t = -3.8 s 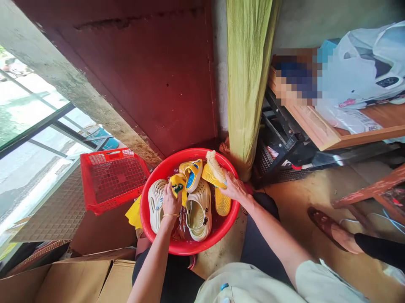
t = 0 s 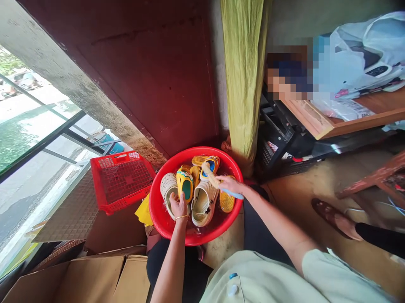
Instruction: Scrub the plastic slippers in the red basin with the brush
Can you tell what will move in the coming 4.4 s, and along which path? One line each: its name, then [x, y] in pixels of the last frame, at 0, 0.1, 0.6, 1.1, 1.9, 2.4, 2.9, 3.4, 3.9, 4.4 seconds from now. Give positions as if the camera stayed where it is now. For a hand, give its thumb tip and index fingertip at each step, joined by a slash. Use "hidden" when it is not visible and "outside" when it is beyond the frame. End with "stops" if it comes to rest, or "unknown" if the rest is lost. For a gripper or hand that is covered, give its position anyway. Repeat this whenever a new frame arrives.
scrub brush with blue handle: [215, 182] [218, 182] [217, 180] [215, 176] [214, 180] [214, 180] [215, 183] [213, 181] [202, 188] [198, 172]
small yellow clog with teal insole: [185, 183] [184, 168] stops
cream perforated clog: [204, 203] [204, 203] [203, 199] [197, 200] [182, 188] [193, 182] [195, 182] [195, 182] [195, 180] [192, 185]
left hand: [182, 195]/[174, 193] [185, 199]/[178, 196] [204, 213]/[203, 207] [190, 214]/[189, 205] [172, 198]/[175, 192] [183, 193]/[188, 190] [191, 202]/[189, 197] [200, 195]/[195, 193] [194, 184]/[192, 181] [192, 186]/[191, 184]
right hand: [218, 189]/[212, 181] [220, 188]/[215, 180] [221, 187]/[215, 179] [222, 187]/[216, 178] [221, 189]/[214, 182] [219, 189]/[214, 181] [216, 188]/[214, 181] [217, 189]/[213, 181] [214, 200]/[207, 192] [208, 186]/[202, 177]

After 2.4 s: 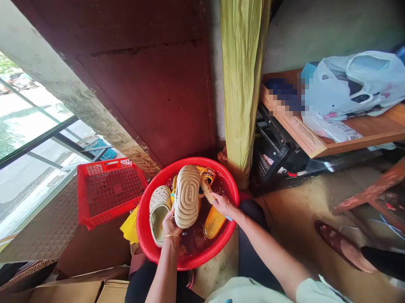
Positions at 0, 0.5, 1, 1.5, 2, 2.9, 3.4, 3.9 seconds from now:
scrub brush with blue handle: [209, 194] [210, 197] [208, 194] [196, 202] [193, 184] [198, 183] stops
cream perforated clog: [187, 196] [189, 197] [188, 196] [188, 195] [186, 200] [185, 199] [180, 202] hidden
left hand: [176, 207]/[181, 203] [183, 218]/[182, 213] [194, 210]/[188, 207] [188, 198]/[186, 194] [186, 199]/[185, 197] [175, 193]/[183, 194] [192, 199]/[189, 199] unknown
right hand: [214, 203]/[209, 194] [211, 202]/[209, 194] [212, 203]/[208, 194] [209, 216]/[201, 207] [203, 200]/[197, 189] [208, 198]/[204, 184] [211, 198]/[207, 183] [214, 195]/[209, 183]

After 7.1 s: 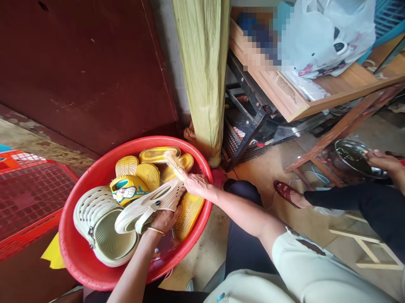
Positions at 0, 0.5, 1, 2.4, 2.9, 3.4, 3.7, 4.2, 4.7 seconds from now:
scrub brush with blue handle: [177, 168] [173, 156] [184, 162] [159, 168] [168, 157] [178, 161] [153, 185] [159, 171] [177, 154]
cream perforated clog: hidden [146, 200] hidden [147, 192] [111, 198] [119, 192] [122, 184] stops
yellow cartoon slide with blue insole: [182, 164] [182, 164] [182, 164] [182, 164] [182, 164] [182, 164] [182, 164] [177, 170] [172, 177]
right hand: [187, 183]/[181, 168] [183, 177]/[177, 164] [179, 182]/[185, 162] [170, 193]/[165, 177] [179, 178]/[175, 162] [190, 180]/[183, 166] [181, 191]/[172, 179] [180, 185]/[174, 171] [186, 174]/[183, 159]

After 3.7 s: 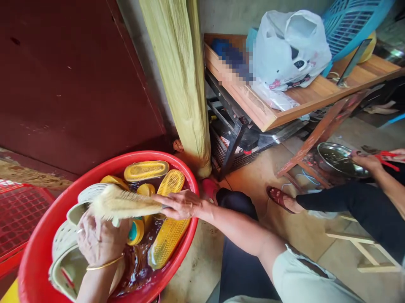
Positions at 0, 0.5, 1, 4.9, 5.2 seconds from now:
scrub brush with blue handle: [130, 204] [138, 187] [157, 168] [128, 205] [127, 218]
yellow cartoon slide with blue insole: [170, 185] [158, 189] [142, 195] hidden hidden
right hand: [161, 207]/[151, 195] [162, 200]/[154, 186] [168, 188]/[165, 172] [151, 227]/[135, 214] [151, 237]/[136, 228]

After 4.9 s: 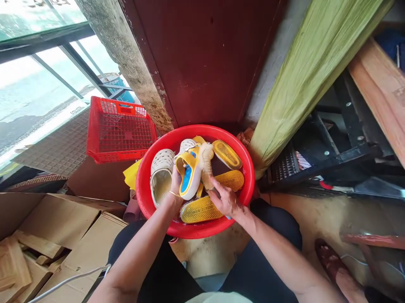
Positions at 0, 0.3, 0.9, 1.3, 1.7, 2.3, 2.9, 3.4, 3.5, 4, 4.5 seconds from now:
scrub brush with blue handle: [206, 166] [201, 174] [212, 153] [235, 154] [237, 153] [236, 154] [207, 164] [210, 161] [216, 157] [212, 185] [222, 191]
yellow cartoon slide with blue insole: hidden hidden hidden [170, 168] [180, 171] stops
yellow slipper with green dinosaur: [228, 181] [228, 181] [228, 181] [228, 181] [230, 186] [222, 180] [207, 173] [205, 169] [206, 167] [202, 162] [211, 168]
right hand: [212, 192]/[208, 176] [209, 199]/[203, 185] [217, 174]/[213, 162] [233, 171]/[235, 158] [234, 170]/[237, 157] [234, 171]/[236, 159] [218, 183]/[214, 170] [216, 182]/[212, 169] [219, 176]/[218, 164] [218, 196]/[211, 188] [212, 178]/[210, 177]

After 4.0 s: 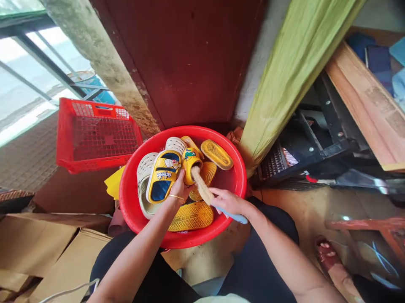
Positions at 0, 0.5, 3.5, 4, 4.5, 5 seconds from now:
scrub brush with blue handle: [204, 189] [215, 193] [216, 161] [229, 150] [229, 148] [210, 156]
yellow slipper with green dinosaur: [192, 165] [201, 171] [200, 183] [205, 172] [210, 173] [205, 188]
left hand: [185, 168]/[188, 168] [197, 176]/[197, 172] [196, 197]/[197, 182] [201, 192]/[195, 173] [200, 189]/[193, 180] [210, 198]/[202, 171]
right hand: [210, 199]/[203, 191] [203, 180]/[201, 179] [220, 178]/[216, 166] [225, 167]/[229, 154] [226, 166]/[225, 153] [214, 177]/[211, 164]

